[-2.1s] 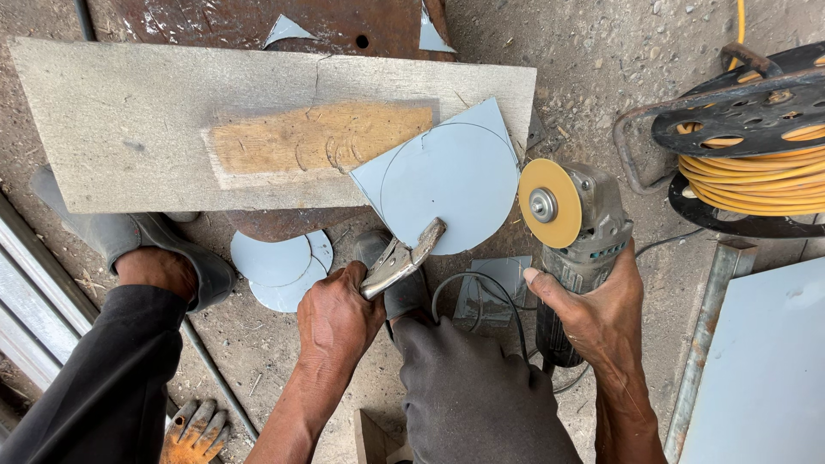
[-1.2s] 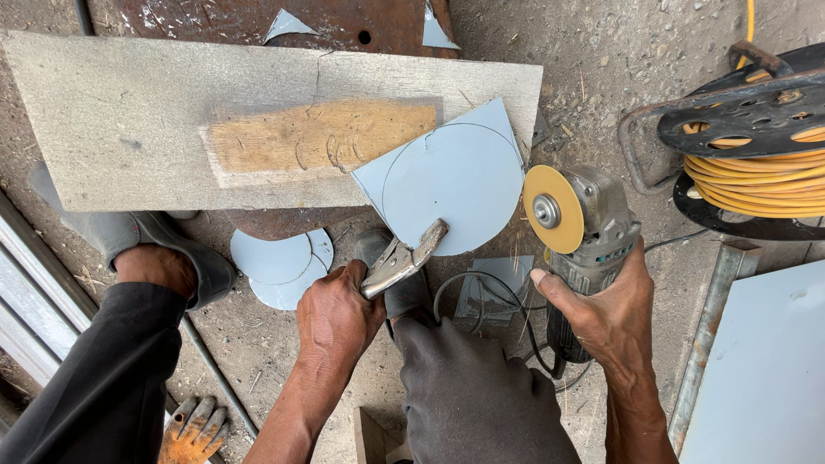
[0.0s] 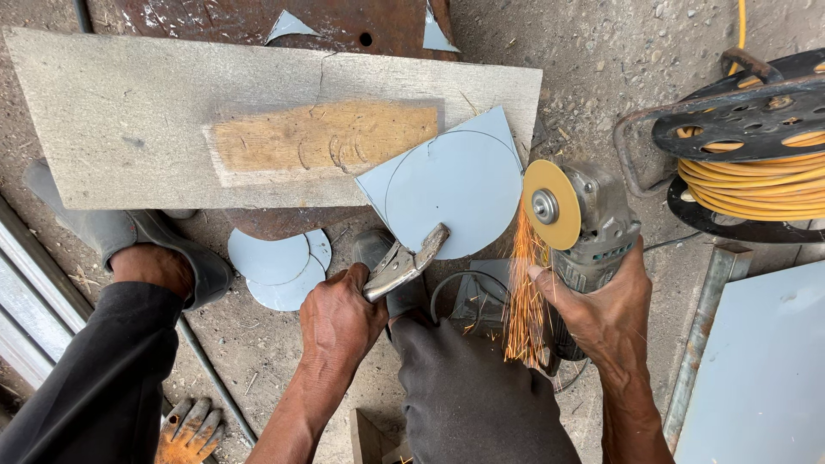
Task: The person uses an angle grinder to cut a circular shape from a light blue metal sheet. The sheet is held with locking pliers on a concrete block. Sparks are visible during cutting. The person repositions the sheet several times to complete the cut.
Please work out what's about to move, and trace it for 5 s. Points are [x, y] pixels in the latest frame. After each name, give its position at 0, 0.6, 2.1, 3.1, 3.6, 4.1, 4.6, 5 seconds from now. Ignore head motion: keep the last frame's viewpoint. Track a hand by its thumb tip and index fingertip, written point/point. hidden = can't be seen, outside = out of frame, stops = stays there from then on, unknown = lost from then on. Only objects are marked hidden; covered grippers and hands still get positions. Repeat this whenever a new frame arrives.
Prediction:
left hand: [377, 298]/[365, 287] [376, 298]/[362, 284] [370, 290]/[360, 283] stops
right hand: [535, 275]/[593, 221] [541, 278]/[597, 226] [544, 285]/[597, 230] [551, 283]/[602, 226] [551, 280]/[602, 231] [547, 282]/[599, 233] [551, 285]/[605, 233] [551, 286]/[606, 235]

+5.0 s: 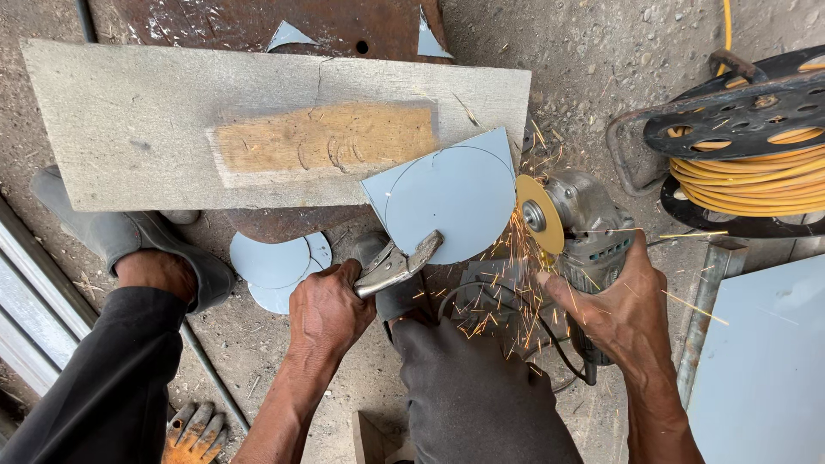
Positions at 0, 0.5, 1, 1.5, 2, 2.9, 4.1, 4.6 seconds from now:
left hand: [365, 287]/[355, 287] [362, 288]/[352, 287] [358, 298]/[347, 292] [348, 293]/[337, 287] stops
right hand: [547, 282]/[599, 231] [547, 279]/[607, 225] [551, 283]/[599, 230] [548, 280]/[596, 224] [547, 281]/[594, 227] [549, 278]/[594, 224] [553, 276]/[623, 215] [553, 279]/[616, 219]

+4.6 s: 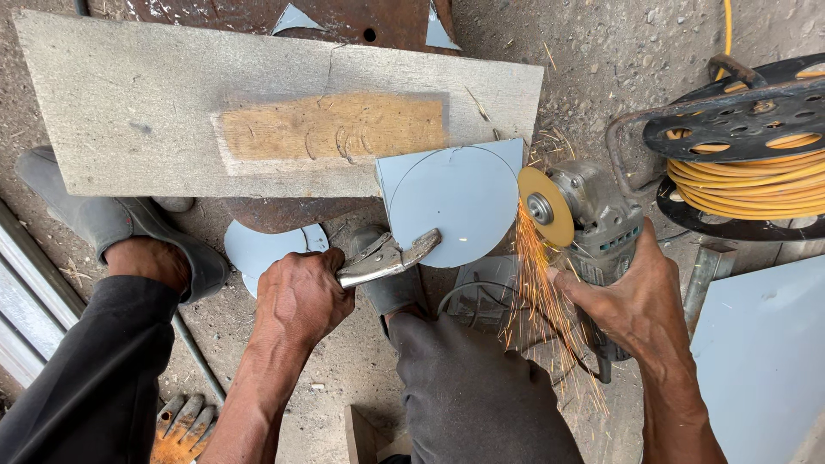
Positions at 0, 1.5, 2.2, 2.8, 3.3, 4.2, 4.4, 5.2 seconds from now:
angle grinder with yellow disc: [599, 246] [682, 399] [700, 456] [692, 431] [611, 259] [599, 249] [605, 248] [607, 250]
silver locking pliers: [380, 263] [357, 374] outside [341, 240] [368, 251] [373, 274] stops
light blue metal sheet with marked circle: [452, 202] [540, 288] outside [474, 186] [444, 196] [443, 211] stops
left hand: [343, 289]/[334, 277] [357, 433]/[268, 427] outside [325, 296]/[314, 256] [338, 272]/[323, 263] [345, 291]/[331, 277] stops
right hand: [555, 277]/[618, 218] [660, 405]/[707, 369] [667, 461]/[713, 415] [642, 445]/[697, 376] [570, 293]/[616, 223] [561, 281]/[608, 232] [560, 278]/[640, 226] [562, 288]/[650, 227]

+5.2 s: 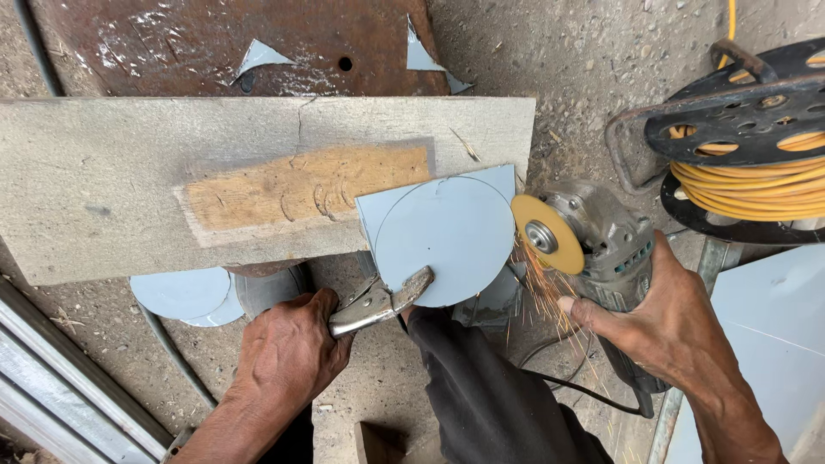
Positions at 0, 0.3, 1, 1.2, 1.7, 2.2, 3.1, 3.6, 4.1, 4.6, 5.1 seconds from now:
angle grinder with yellow disc: [612, 269] [617, 266] [617, 266] [617, 263] [615, 263] [621, 259] [623, 248] [621, 245] [622, 242] [626, 249] [629, 244]
right hand: [566, 313]/[656, 241] [574, 309]/[633, 230] [567, 306]/[658, 234] [571, 305]/[658, 231] [570, 308]/[641, 236] [571, 301]/[649, 225] [573, 293]/[639, 213] [573, 288]/[625, 211] [585, 288]/[640, 197] [585, 297]/[635, 221] [584, 297]/[642, 216]

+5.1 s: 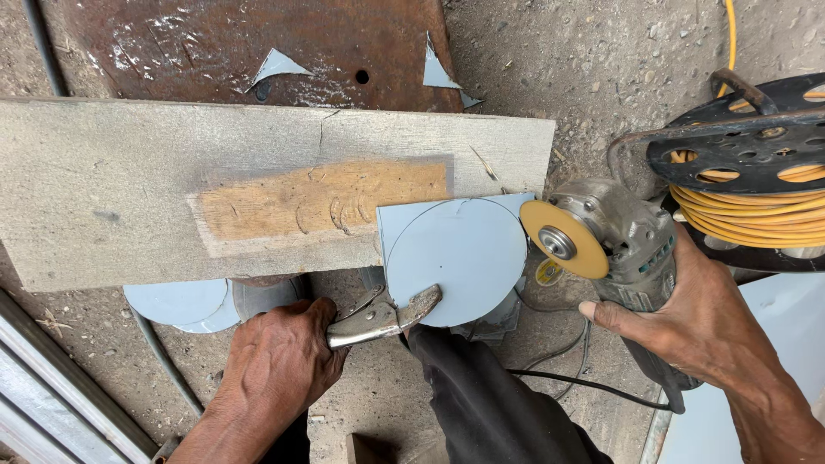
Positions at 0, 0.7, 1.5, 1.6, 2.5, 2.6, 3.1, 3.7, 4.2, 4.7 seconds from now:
angle grinder with yellow disc: [634, 267] [631, 262] [632, 260] [633, 260] [636, 261] [635, 260] [635, 260] [631, 256] [628, 258] [650, 254]
left hand: [337, 344]/[316, 332] [335, 344]/[313, 331] [336, 347]/[320, 323] [335, 347]/[320, 321] [321, 348]/[312, 315] [320, 349]/[313, 316] [318, 350]/[310, 320] [320, 349]/[308, 321] [319, 348]/[302, 324] [316, 338]/[297, 318]
right hand: [590, 318]/[648, 239] [595, 308]/[658, 229] [598, 311]/[661, 225] [597, 313]/[665, 226] [593, 310]/[664, 233] [594, 313]/[664, 234] [595, 310]/[656, 234] [591, 304]/[645, 226] [590, 308]/[635, 221] [604, 317]/[647, 224]

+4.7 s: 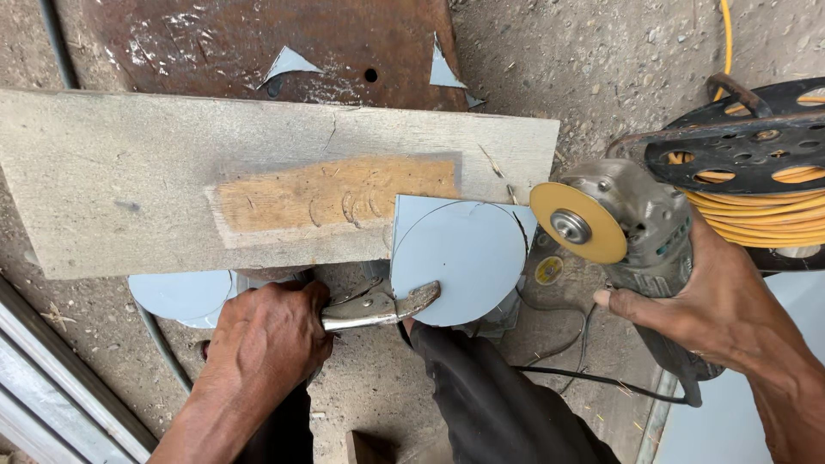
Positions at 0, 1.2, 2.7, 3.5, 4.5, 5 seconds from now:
angle grinder with yellow disc: [648, 251] [632, 251] [646, 253] [632, 243] [627, 236] [624, 235]
left hand: [322, 332]/[303, 312] [315, 339]/[304, 313] [333, 332]/[321, 301] [316, 331]/[311, 312] [310, 317]/[311, 303] [310, 324]/[311, 303]
right hand: [604, 312]/[646, 223] [597, 300]/[655, 204] [611, 307]/[666, 207] [603, 298]/[650, 192] [592, 285]/[631, 197] [593, 282]/[638, 192]

